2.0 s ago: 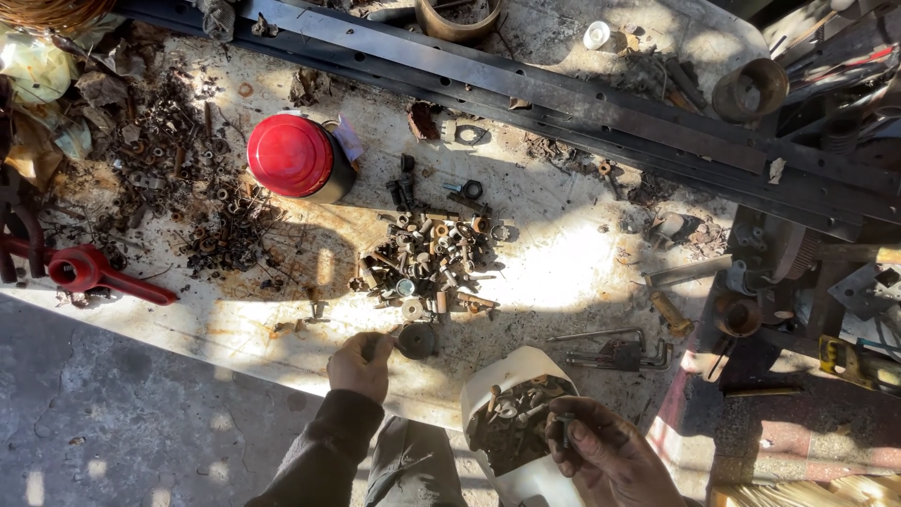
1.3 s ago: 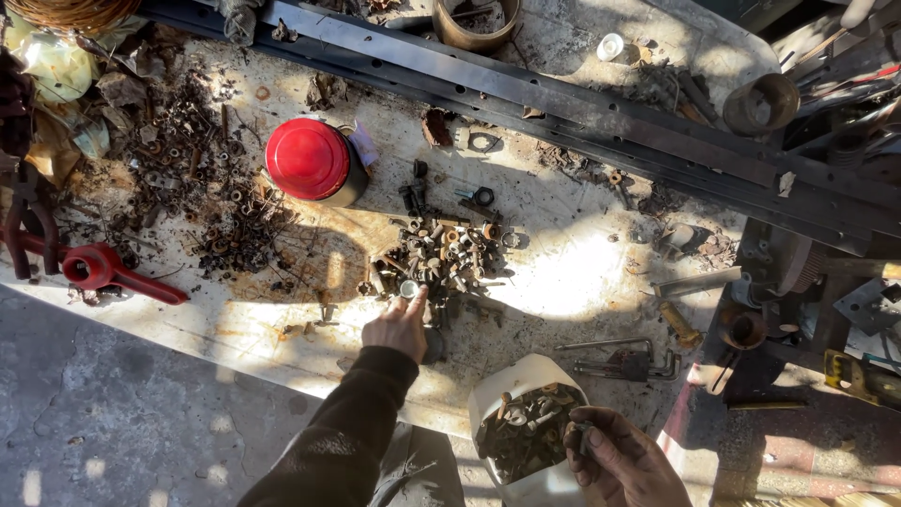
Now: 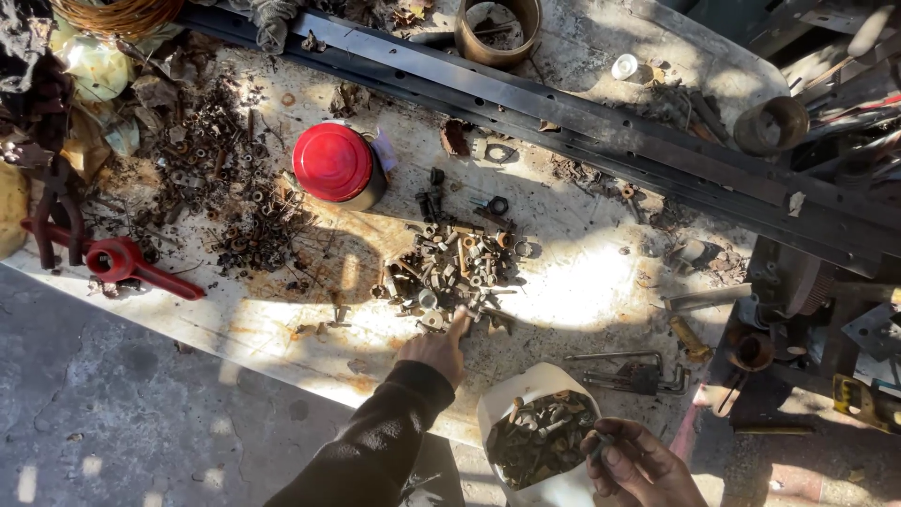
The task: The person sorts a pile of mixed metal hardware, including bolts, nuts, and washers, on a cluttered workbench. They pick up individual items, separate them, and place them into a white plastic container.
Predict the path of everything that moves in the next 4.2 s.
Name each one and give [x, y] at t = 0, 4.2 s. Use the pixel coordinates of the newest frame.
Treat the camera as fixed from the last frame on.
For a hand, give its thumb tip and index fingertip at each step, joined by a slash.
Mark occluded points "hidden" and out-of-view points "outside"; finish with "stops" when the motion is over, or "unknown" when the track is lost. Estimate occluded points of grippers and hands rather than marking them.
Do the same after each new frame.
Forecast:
white plastic container of hardware: [543, 439] [540, 412]
left hand: [444, 341]/[450, 301] [516, 352]/[536, 322]
right hand: [612, 449]/[598, 431] [577, 477]/[584, 466]

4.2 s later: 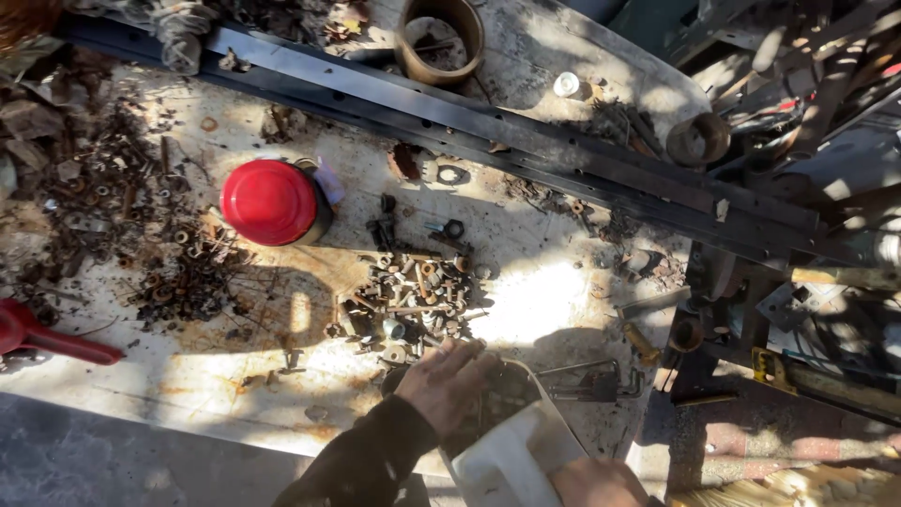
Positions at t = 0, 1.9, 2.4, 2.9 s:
white plastic container of hardware: [510, 444] [524, 381] [527, 377] [499, 410]
left hand: [481, 387]/[498, 355] [449, 326]/[459, 323] [453, 329]/[462, 329] [476, 414]/[473, 393]

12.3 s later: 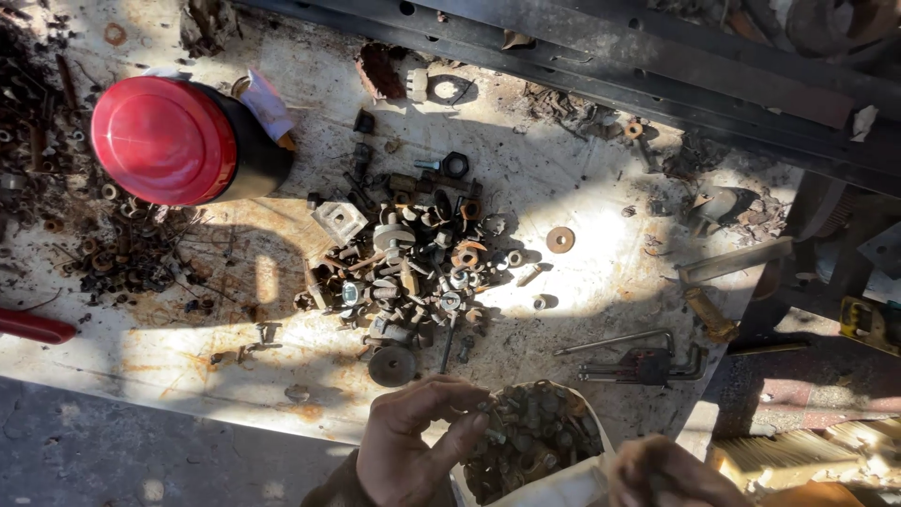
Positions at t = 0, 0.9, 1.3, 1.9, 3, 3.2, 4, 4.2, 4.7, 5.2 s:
dark hex bolt: hidden [606, 439] [603, 447] [633, 418] hidden hidden hidden [568, 419] [576, 425] [573, 431]
left hand: [477, 423]/[478, 401] [589, 460]/[590, 432] [576, 456]/[578, 429] [587, 456]/[588, 439] [509, 390]/[536, 403] [469, 376]/[478, 361] [560, 445]/[576, 409] [509, 411]/[532, 382] [529, 421]/[543, 374] [532, 429]/[533, 404]
right hand: [645, 469]/[615, 454] [640, 431]/[589, 404] [639, 459]/[602, 415] [674, 411]/[633, 386] [619, 389]/[588, 392] [649, 386]/[618, 385] [571, 435]/[551, 408] [584, 428]/[563, 398] [587, 432]/[584, 407] [589, 437]/[608, 402]

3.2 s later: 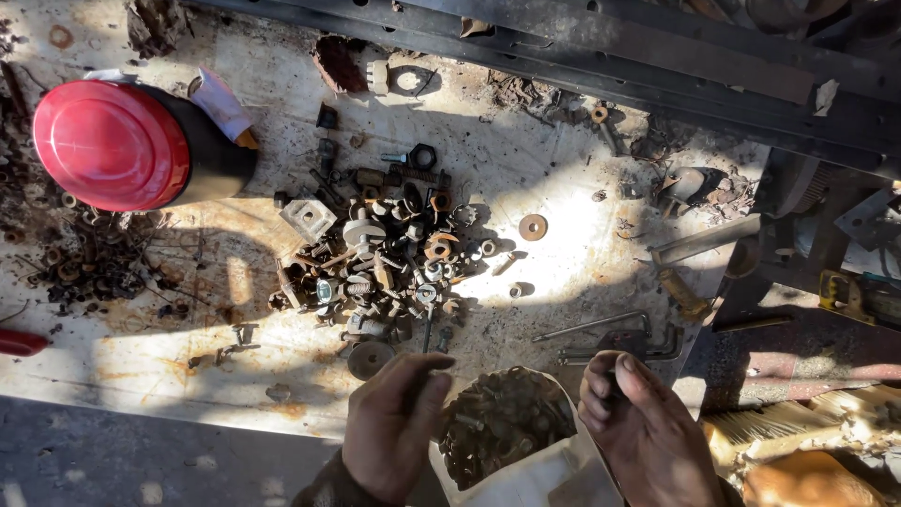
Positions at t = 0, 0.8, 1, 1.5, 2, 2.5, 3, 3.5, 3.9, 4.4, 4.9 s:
dark hex bolt: hidden hidden [544, 410] [552, 416] [548, 422] [545, 422] [545, 422] [547, 421] [557, 422] [618, 436] [671, 456]
small metal nut: hidden hidden hidden hidden [496, 405] [517, 413] [525, 416] [529, 418] hidden hidden hidden
left hand: [442, 373]/[452, 357] [531, 437]/[543, 400] [478, 406]/[500, 375] [496, 415]/[510, 367] [502, 423]/[503, 397] [501, 422]/[526, 402] [509, 422]/[532, 405] [513, 422]/[533, 406] [487, 414]/[509, 402] [359, 320]/[367, 318] [500, 446]/[497, 412]
right hand: [625, 372]/[594, 373] [547, 426]/[528, 400] [560, 418]/[540, 389] [562, 422]/[559, 397] [565, 426]/[581, 391] [564, 428]/[585, 394] [559, 427]/[553, 409] [560, 426]/[558, 407] [568, 430]/[568, 404] [633, 435]/[607, 411] [694, 445]/[658, 422]

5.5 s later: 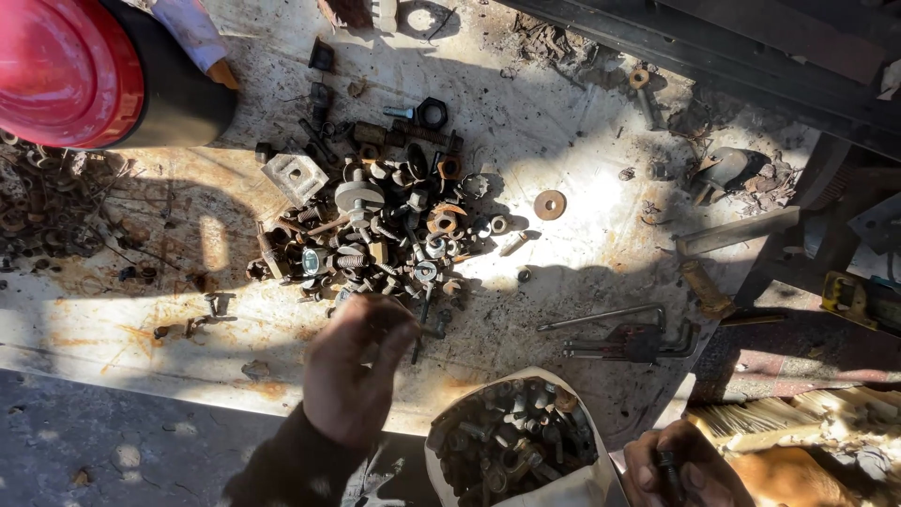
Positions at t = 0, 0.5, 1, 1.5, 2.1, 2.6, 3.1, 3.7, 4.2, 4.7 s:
dark hex bolt: [670, 472] [651, 459] [645, 452] [632, 441] [592, 429] [547, 426] [545, 432] [560, 421] [621, 426] [672, 478]
brass threaded fitting: hidden hidden [514, 357] [493, 359] [466, 362] [513, 412] [528, 422] hidden hidden hidden
left hand: [414, 334]/[414, 329] [544, 399]/[553, 384] [494, 365]/[498, 356] [396, 321]/[399, 331] [460, 373]/[474, 339] [500, 431]/[515, 397] [521, 446]/[535, 409] [492, 404]/[501, 374] [437, 359]/[428, 323] [505, 439]/[514, 396]
right hand: [693, 471]/[661, 443] [674, 452]/[646, 426] [665, 447]/[639, 423] [655, 438]/[629, 416] [608, 429]/[594, 405] [566, 431]/[555, 402] [563, 433]/[552, 408] [576, 424]/[560, 401] [644, 427]/[625, 402] [688, 465]/[659, 441]

